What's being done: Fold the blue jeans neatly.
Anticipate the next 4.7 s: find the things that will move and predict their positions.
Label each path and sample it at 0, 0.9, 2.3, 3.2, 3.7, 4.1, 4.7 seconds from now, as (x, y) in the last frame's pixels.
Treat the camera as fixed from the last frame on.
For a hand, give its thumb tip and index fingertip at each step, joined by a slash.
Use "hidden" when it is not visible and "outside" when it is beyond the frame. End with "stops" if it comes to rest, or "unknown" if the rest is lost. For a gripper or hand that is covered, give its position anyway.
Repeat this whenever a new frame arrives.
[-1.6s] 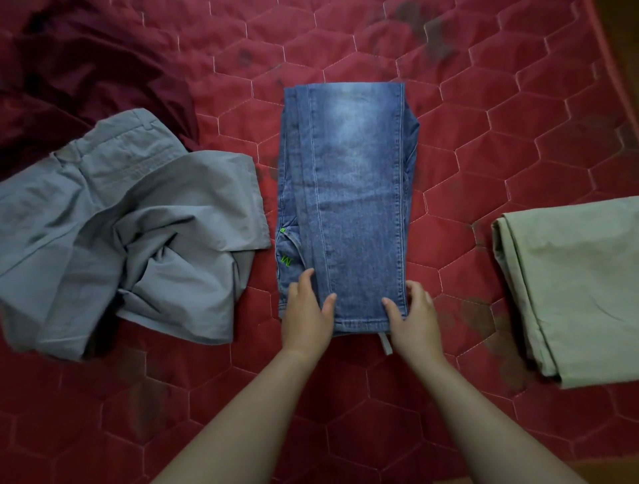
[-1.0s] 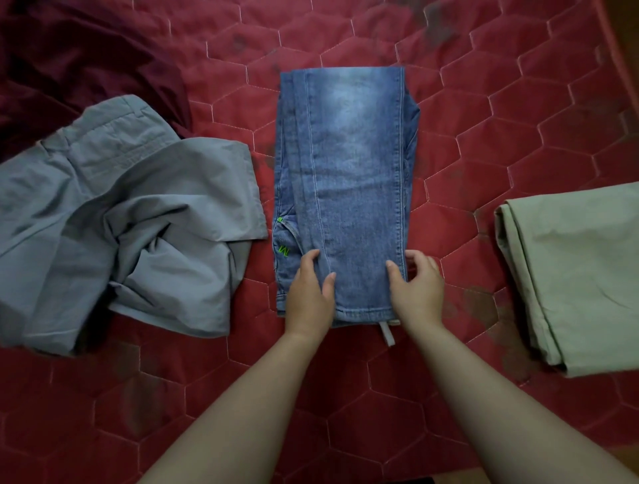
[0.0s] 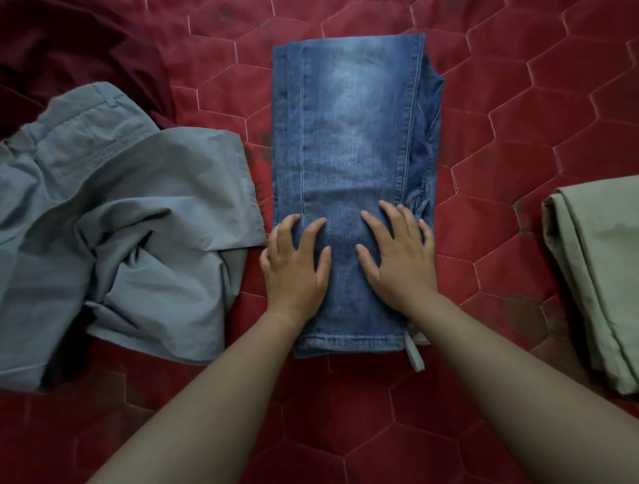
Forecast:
blue jeans: (353, 192) (353, 192) (356, 234) (370, 301) (370, 301) (373, 294) outside
left hand: (327, 249)/(317, 222) (340, 174)/(329, 147) (223, 145)/(237, 154) (313, 281)/(289, 240) (332, 280)/(321, 243) (344, 277)/(307, 238) (589, 226)/(551, 161)
right hand: (359, 245)/(366, 213) (368, 140)/(377, 115) (408, 221)/(391, 202) (394, 309)/(404, 274) (405, 278)/(428, 238) (389, 286)/(446, 241) outside

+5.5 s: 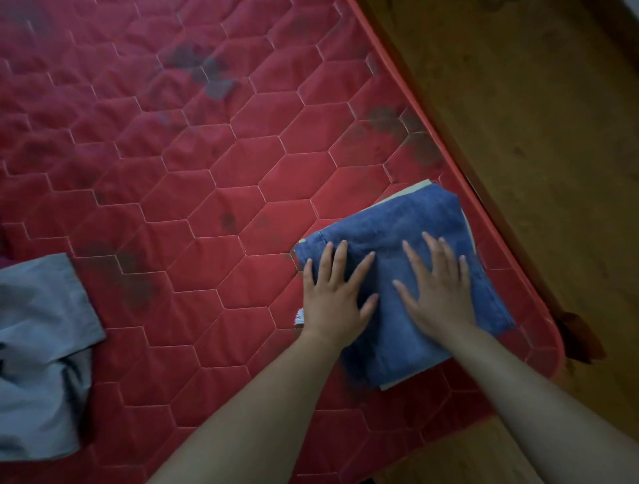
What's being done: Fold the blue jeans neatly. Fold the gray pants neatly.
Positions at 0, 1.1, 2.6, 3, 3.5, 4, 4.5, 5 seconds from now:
gray pants: (42, 354) (42, 354) (55, 351) (52, 364) outside hidden hidden hidden
left hand: (376, 291)/(368, 250) outside outside outside outside unknown
right hand: (395, 280)/(408, 240) outside outside outside outside unknown

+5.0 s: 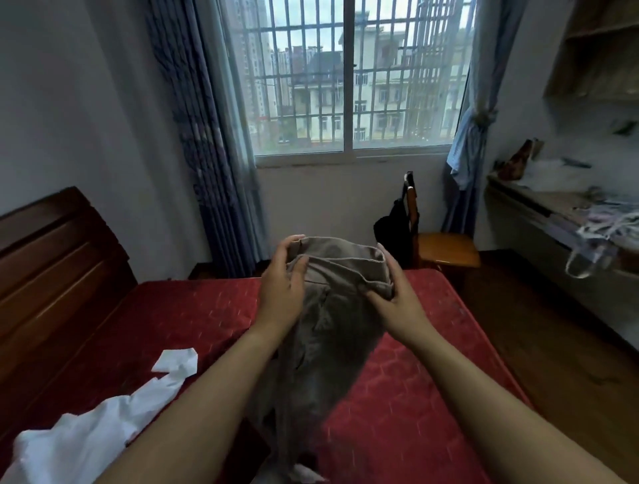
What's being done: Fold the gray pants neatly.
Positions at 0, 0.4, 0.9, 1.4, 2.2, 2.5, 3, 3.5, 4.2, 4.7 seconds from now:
gray pants: (319, 349) (383, 386) (408, 423) outside outside (359, 454) outside (354, 481) stops
left hand: (305, 254)/(304, 235) (330, 302)/(323, 268) (337, 340)/(299, 292) outside/(163, 470) (347, 426)/(344, 395) (333, 403)/(322, 384) outside (330, 473)/(326, 451) outside outside
right hand: (358, 288)/(373, 244) (398, 261)/(421, 219) (439, 311)/(465, 262) outside (417, 439)/(414, 416) (389, 402)/(396, 384) outside outside/(402, 479) outside outside

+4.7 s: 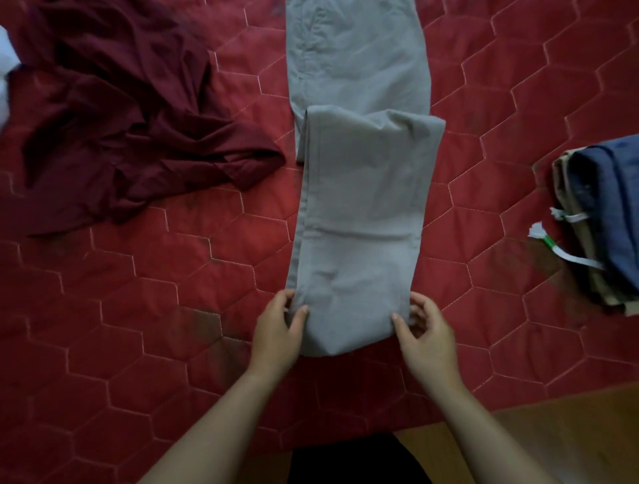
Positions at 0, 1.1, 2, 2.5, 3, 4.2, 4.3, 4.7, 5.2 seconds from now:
gray pants: (359, 165) (383, 112) (363, 71) (372, 125) (374, 193) (374, 175) (373, 181) (373, 172) (382, 178)
left hand: (305, 306)/(302, 293) (339, 211)/(352, 190) (325, 134)/(301, 123) (340, 216)/(319, 200) (342, 226)/(322, 210) (319, 107)/(298, 81) (317, 135)/(295, 118) (331, 231)/(318, 222) (346, 247)/(335, 236)
right hand: (391, 315)/(399, 295) (480, 173)/(506, 133) (407, 133)/(426, 117) (422, 210)/(435, 184) (422, 205)/(433, 186) (406, 90)/(433, 52) (399, 108)/(431, 79) (427, 213)/(452, 191) (454, 247)/(469, 228)

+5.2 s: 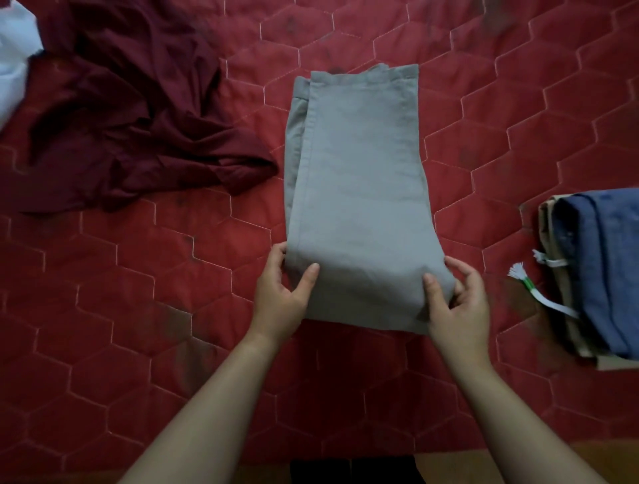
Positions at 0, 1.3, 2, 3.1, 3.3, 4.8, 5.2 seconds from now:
gray pants: (359, 200) (355, 229) (355, 229) (369, 201) (365, 220) (351, 190) (360, 192)
left hand: (316, 263)/(307, 250) (340, 299)/(340, 268) (316, 362)/(319, 335) (320, 161)/(303, 132) (326, 219)/(305, 180) (321, 171)/(292, 141) (323, 163)/(298, 126)
right hand: (424, 277)/(441, 259) (371, 293)/(378, 262) (372, 373)/(372, 340) (414, 148)/(431, 122) (413, 204)/(417, 176) (380, 168)/(408, 127) (393, 174)/(421, 132)

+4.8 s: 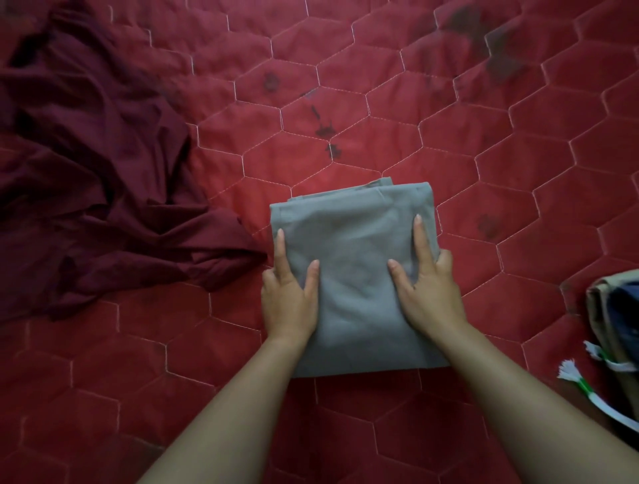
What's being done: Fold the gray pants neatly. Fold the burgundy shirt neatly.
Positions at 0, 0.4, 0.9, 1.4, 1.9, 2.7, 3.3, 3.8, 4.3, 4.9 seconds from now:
gray pants: (355, 279) (370, 300) outside outside outside outside outside hidden hidden hidden
burgundy shirt: (95, 180) (95, 180) (95, 180) (95, 180) (95, 180) (95, 180) (95, 180) (95, 180) (131, 197) (169, 207)
left hand: (318, 262)/(279, 228) (321, 269)/(285, 227) outside outside outside outside (211, 349)/(189, 288) (74, 279)/(69, 257) (111, 309)/(112, 299) (123, 244)/(104, 221)
right hand: (391, 257)/(423, 212) (412, 280)/(444, 227) outside outside outside outside (239, 333)/(271, 268) (103, 270)/(101, 216) (202, 285)/(191, 279) (179, 242)/(188, 200)

